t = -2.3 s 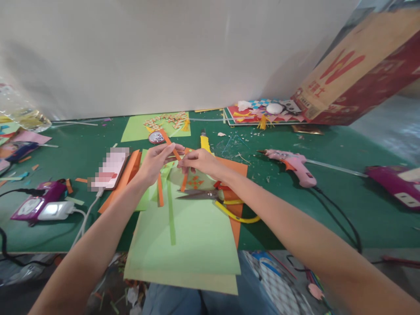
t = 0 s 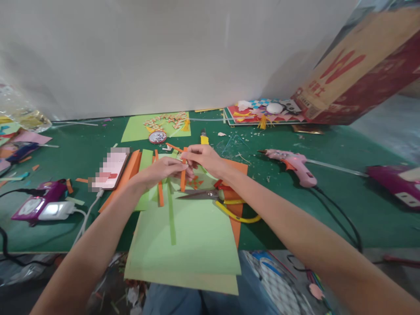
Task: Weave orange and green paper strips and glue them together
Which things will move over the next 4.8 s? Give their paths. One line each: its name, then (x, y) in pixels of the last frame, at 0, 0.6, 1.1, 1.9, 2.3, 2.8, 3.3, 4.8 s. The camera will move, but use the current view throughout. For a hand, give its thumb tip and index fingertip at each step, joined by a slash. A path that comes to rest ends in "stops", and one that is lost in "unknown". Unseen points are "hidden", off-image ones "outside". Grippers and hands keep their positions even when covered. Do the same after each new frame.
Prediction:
folded orange paper strip: (184, 170) (182, 170) (173, 152) (162, 146) (169, 150) (167, 151) (168, 153) (178, 151)
folded orange paper strip: (185, 179) (185, 179) (185, 179) (185, 179) (185, 179) (185, 179) (181, 178) (190, 143)
left hand: (192, 165)/(193, 176) (192, 163)/(193, 174) (179, 145)/(182, 151) (167, 138)/(169, 142) (175, 144)/(171, 140) (169, 145)/(158, 143) (170, 145)/(163, 143) (172, 154)/(175, 154)
right hand: (179, 154)/(186, 161) (183, 148)/(184, 153) (194, 136)/(199, 142) (190, 159)/(181, 161) (189, 157)/(183, 159) (192, 170)/(180, 174) (192, 172)/(182, 175) (205, 139)/(200, 141)

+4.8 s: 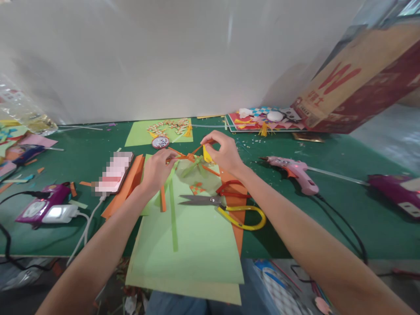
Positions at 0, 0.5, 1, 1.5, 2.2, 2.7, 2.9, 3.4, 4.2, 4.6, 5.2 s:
folded orange paper strip: (182, 157) (182, 157) (181, 157) (183, 161) (182, 158) (181, 158) (182, 159) (182, 158) (183, 151) (181, 152) (173, 163)
folded orange paper strip: (196, 151) (196, 151) (195, 151) (190, 164) (190, 158) (190, 160) (189, 164) (190, 160) (195, 165) (193, 163) (188, 155)
left hand: (175, 159)/(178, 159) (176, 160)/(179, 159) (175, 160)/(178, 159) (180, 161)/(182, 160) (178, 161)/(181, 159) (178, 162)/(182, 162) (180, 162)/(183, 161) (180, 161)/(185, 160) (182, 155)/(180, 151) (186, 156)/(184, 157) (182, 153)/(180, 154)
right hand: (208, 145)/(203, 147) (207, 147)/(203, 148) (207, 148)/(201, 149) (200, 154)/(192, 154) (197, 156)/(185, 152) (198, 155)/(186, 151) (197, 156)/(185, 154) (196, 157)/(188, 159) (186, 157)/(190, 164) (185, 159)/(197, 168) (188, 154)/(188, 165)

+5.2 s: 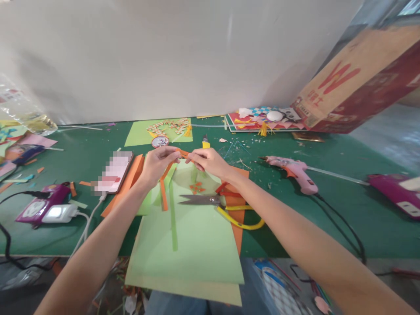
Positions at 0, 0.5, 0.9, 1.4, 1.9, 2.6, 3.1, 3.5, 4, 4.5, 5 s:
folded orange paper strip: (172, 163) (174, 166) (177, 171) (177, 172) (190, 191) stops
folded orange paper strip: (187, 155) (188, 159) (193, 162) (195, 166) (205, 141) (180, 161) (178, 162) (178, 165) (183, 178) stops
folded green paper strip: hidden hidden hidden hidden (198, 170) (198, 170) (197, 170) (199, 154) (197, 151) (196, 153) (196, 155)
left hand: (181, 153)/(179, 153) (187, 158)/(182, 158) (191, 161)/(182, 162) (190, 161)/(181, 164) (191, 173)/(187, 170) (187, 155)/(183, 162) (186, 153)/(181, 162) (187, 158)/(182, 165) (189, 173)/(182, 179) stops
right hand: (187, 153)/(187, 165) (184, 158)/(191, 170) (189, 154)/(190, 159) (190, 152)/(192, 156) (216, 128)/(218, 137) (199, 162)/(187, 166) (196, 168)/(194, 172) (193, 149)/(198, 151) (197, 144)/(201, 147) (195, 147)/(198, 149) (193, 149)/(198, 151)

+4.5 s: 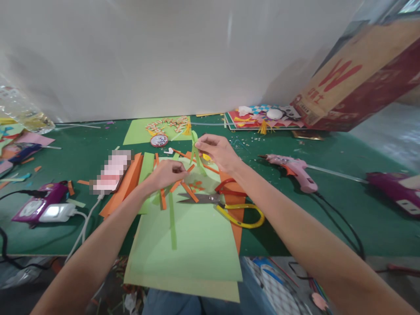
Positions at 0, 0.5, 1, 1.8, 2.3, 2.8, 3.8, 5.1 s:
folded orange paper strip: (182, 178) (182, 179) (183, 179) (177, 172) (175, 167) (179, 171) (179, 174) (178, 175)
folded green paper strip: (195, 151) (195, 152) (193, 156) (192, 159) (186, 151) (185, 154) (184, 156) (187, 160)
left hand: (189, 173)/(183, 179) (189, 174)/(183, 179) (189, 175)/(185, 180) (192, 164)/(184, 171) (191, 158)/(182, 165) (191, 156)/(183, 162) (191, 159)/(179, 162) (193, 160)/(182, 164)
right hand: (194, 145)/(197, 147) (192, 147)/(197, 149) (188, 150)/(193, 153) (184, 159)/(183, 146) (183, 155)/(188, 161) (186, 156)/(188, 162) (185, 157)/(188, 163) (185, 159)/(188, 168)

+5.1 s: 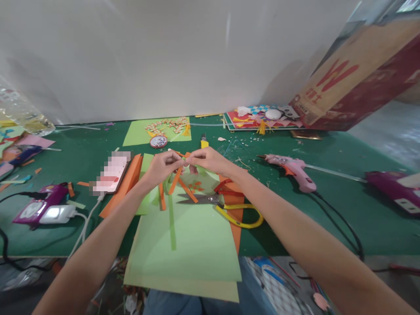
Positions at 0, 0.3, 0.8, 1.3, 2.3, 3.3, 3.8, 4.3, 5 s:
folded orange paper strip: (177, 176) (177, 175) (177, 175) (173, 174) (169, 172) (177, 175) (167, 168) (162, 163) (164, 163)
folded green paper strip: (186, 161) (186, 161) (186, 161) (184, 160) (187, 162) (185, 161) (179, 151) (170, 136) (176, 137)
left hand: (192, 161)/(181, 166) (190, 161)/(181, 164) (190, 159)/(184, 162) (185, 155)/(178, 160) (184, 155)/(178, 159) (187, 159)/(180, 165) (171, 152)/(169, 157) (159, 143)/(159, 146) (163, 144)/(162, 149)
right hand: (184, 161)/(188, 169) (185, 161)/(186, 167) (184, 162)/(187, 169) (185, 159)/(188, 167) (183, 164)/(184, 160) (184, 161)/(184, 159) (192, 153)/(191, 156) (198, 150)/(195, 153) (193, 161)/(194, 162)

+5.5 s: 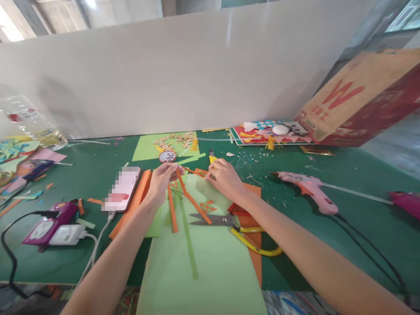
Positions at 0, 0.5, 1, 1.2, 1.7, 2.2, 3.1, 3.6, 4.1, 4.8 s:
folded orange paper strip: (199, 208) (205, 218) hidden hidden hidden hidden (212, 167) stops
folded green paper strip: (191, 159) (182, 153) (183, 157) (183, 156) (183, 157) (186, 158) (193, 161) stops
left hand: (180, 163)/(178, 169) (170, 160)/(170, 165) (177, 162)/(175, 167) (176, 162)/(174, 167) (175, 161)/(174, 167) (171, 160)/(172, 165) (182, 163)/(181, 168) stops
right hand: (205, 177)/(207, 180) (188, 203)/(194, 197) (190, 198)/(190, 196) (191, 197)/(190, 198) (191, 197)/(190, 199) (193, 186)/(196, 191) (213, 157)/(216, 160) stops

